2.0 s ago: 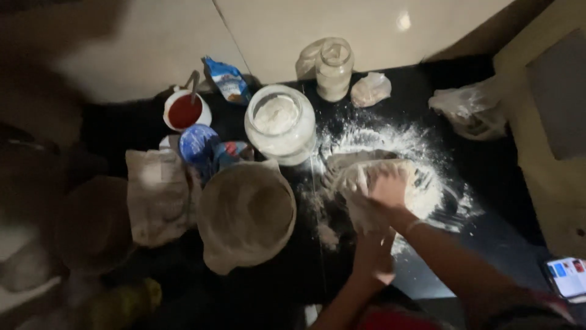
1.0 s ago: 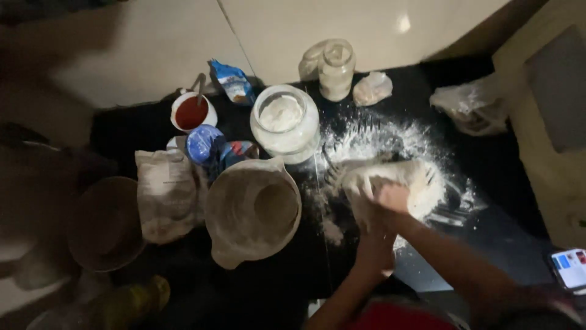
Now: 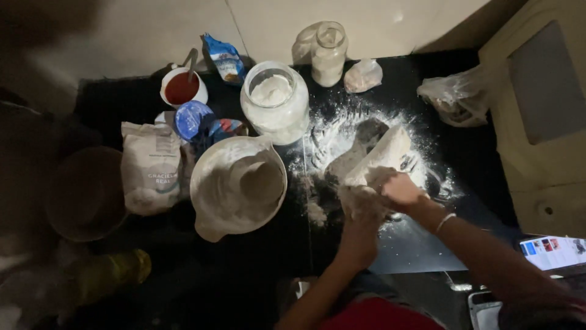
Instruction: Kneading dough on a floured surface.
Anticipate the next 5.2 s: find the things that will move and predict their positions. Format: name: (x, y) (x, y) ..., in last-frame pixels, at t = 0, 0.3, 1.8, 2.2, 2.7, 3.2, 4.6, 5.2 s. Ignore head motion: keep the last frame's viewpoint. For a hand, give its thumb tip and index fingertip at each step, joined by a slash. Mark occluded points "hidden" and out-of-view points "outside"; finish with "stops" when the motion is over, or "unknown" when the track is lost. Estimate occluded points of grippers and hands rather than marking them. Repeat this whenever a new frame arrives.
pale lump of dough: (371, 170) (367, 164) (363, 172) (378, 182) (369, 175) (372, 180) (369, 184) (370, 179)
left hand: (372, 229)/(384, 208) (371, 234)/(379, 209) (358, 204)/(347, 177) (383, 231)/(386, 209) (380, 228)/(379, 206) (374, 228)/(380, 202) (366, 230)/(374, 213) (367, 202)/(372, 182)
right hand: (364, 192)/(377, 192) (340, 165)/(346, 162) (371, 125)/(367, 114) (366, 140)/(372, 146) (347, 120)/(358, 119) (357, 148)/(354, 145) (373, 147)/(370, 162) (383, 133)/(370, 142)

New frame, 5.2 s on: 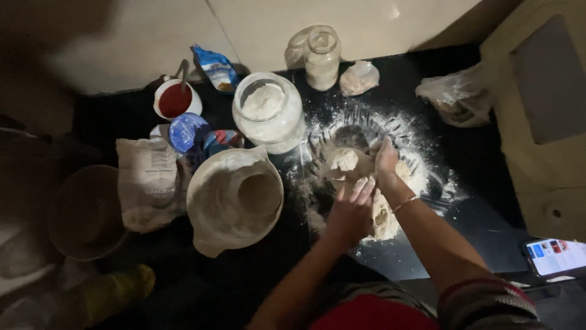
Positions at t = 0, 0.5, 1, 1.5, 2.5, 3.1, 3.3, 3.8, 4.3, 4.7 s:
pale lump of dough: (371, 188) (371, 191) (372, 192) (370, 192) (365, 174) (377, 184) (377, 186) (370, 180) (385, 188) (383, 187)
left hand: (368, 215)/(372, 195) (371, 199)/(367, 179) (367, 200)/(356, 179) (372, 249)/(382, 236) (373, 229)/(379, 208) (365, 246)/(380, 226) (350, 243)/(359, 227) (346, 192)/(331, 167) (374, 230)/(372, 210) (385, 253)/(377, 211)
right hand: (382, 139)/(369, 147) (386, 127)/(376, 135) (356, 134)/(350, 144) (339, 158)/(331, 154) (329, 127)/(333, 126) (354, 194)/(363, 184) (338, 182)/(350, 186) (363, 134)/(354, 133) (377, 146)/(376, 149) (347, 172)/(350, 172)

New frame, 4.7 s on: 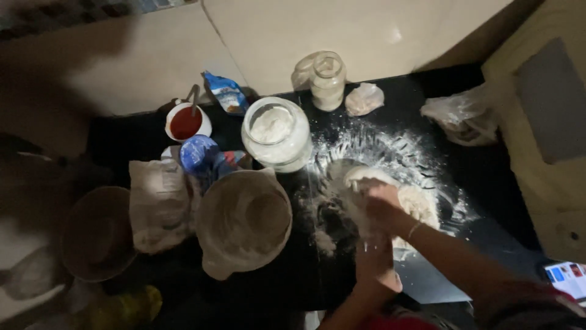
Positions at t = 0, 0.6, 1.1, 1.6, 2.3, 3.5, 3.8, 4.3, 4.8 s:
pale lump of dough: (392, 206) (380, 188) (391, 205) (377, 191) (389, 207) (374, 188) (388, 200) (382, 191) (370, 181)
left hand: (395, 274)/(386, 230) (391, 264)/(385, 224) (388, 274)/(387, 236) (379, 262)/(380, 228) (380, 259)/(382, 229) (379, 259)/(378, 225) (378, 260)/(379, 228) (371, 263)/(372, 231) (370, 257)/(364, 217)
right hand: (355, 191)/(357, 191) (346, 137)/(350, 134) (375, 207)/(375, 199) (340, 156)/(353, 149) (359, 191)/(345, 187) (327, 149)/(339, 152) (365, 213)/(380, 210) (338, 181)/(354, 186) (318, 144)/(335, 151)

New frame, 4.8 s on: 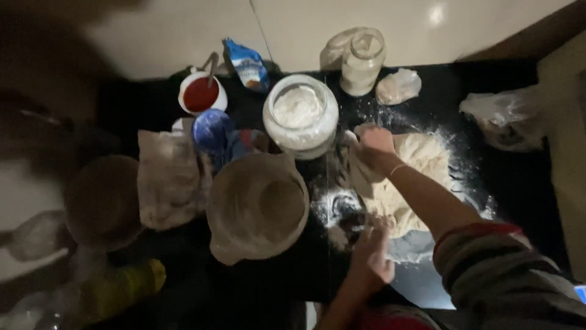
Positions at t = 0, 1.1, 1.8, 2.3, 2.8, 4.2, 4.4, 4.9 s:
pale lump of dough: (398, 182) (413, 187) (421, 214) (408, 202) (400, 189) (397, 189) (404, 205) (403, 196)
left hand: (388, 261)/(388, 219) (359, 220)/(361, 205) (411, 274)/(410, 232) (401, 289)/(402, 249) (403, 281)/(404, 246) (397, 275)/(403, 246) (391, 275)/(400, 248) (390, 283)/(397, 249)
right hand: (345, 135)/(361, 144) (373, 202)/(384, 206) (395, 166)/(404, 178) (391, 164)/(401, 159) (373, 120)/(387, 127) (369, 118)/(381, 131) (380, 177)/(386, 171) (367, 161)/(382, 163)

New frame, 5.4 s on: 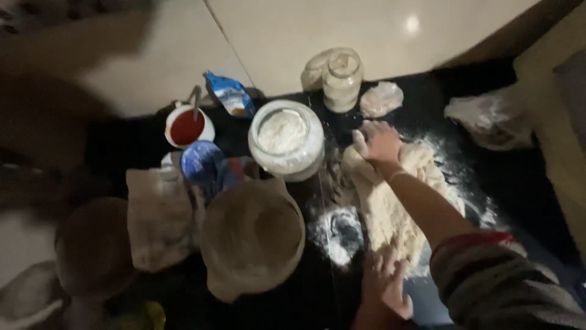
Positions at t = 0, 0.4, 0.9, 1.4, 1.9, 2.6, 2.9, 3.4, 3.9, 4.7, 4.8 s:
pale lump of dough: (398, 202) (409, 211) (399, 209) (392, 200) (409, 217) (388, 200) (395, 196) (408, 208) (400, 218) (395, 207) (397, 212)
left hand: (403, 301)/(408, 268) (401, 296)/(405, 265) (396, 307)/(397, 272) (397, 299)/(399, 268) (404, 291)/(395, 251) (347, 257)/(344, 231) (355, 201)/(344, 183) (415, 272)/(402, 236) (429, 295)/(414, 251) (422, 283)/(413, 255) (420, 282)/(411, 255)
right hand: (357, 135)/(364, 133) (373, 226)/(404, 228) (345, 193)/(359, 189) (329, 152)/(343, 154) (372, 236)/(390, 238) (334, 149)/(337, 167) (445, 190)/(443, 177) (401, 125)/(385, 142) (373, 197)/(394, 206) (366, 141)/(373, 150) (352, 147)/(366, 158)

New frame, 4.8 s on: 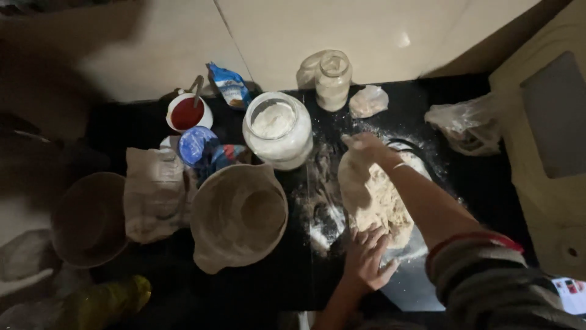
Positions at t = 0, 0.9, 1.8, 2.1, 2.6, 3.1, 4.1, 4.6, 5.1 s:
pale lump of dough: (380, 197) (364, 179) (367, 199) (366, 185) (370, 188) (387, 209) (365, 205) (361, 191) (365, 215)
left hand: (395, 259)/(389, 235) (377, 258)/(382, 228) (372, 267)/(380, 232) (373, 261)/(380, 232) (380, 254)/(386, 230) (370, 237)/(370, 210) (387, 272)/(379, 232) (380, 258)/(369, 225) (388, 273)/(381, 234)
right hand: (343, 137)/(356, 149) (348, 136)/(354, 135) (351, 176)/(359, 191) (350, 146)/(353, 153) (339, 125)/(345, 147) (383, 206)/(379, 205) (349, 190)/(362, 183) (352, 132)/(362, 123) (361, 196)/(359, 197)

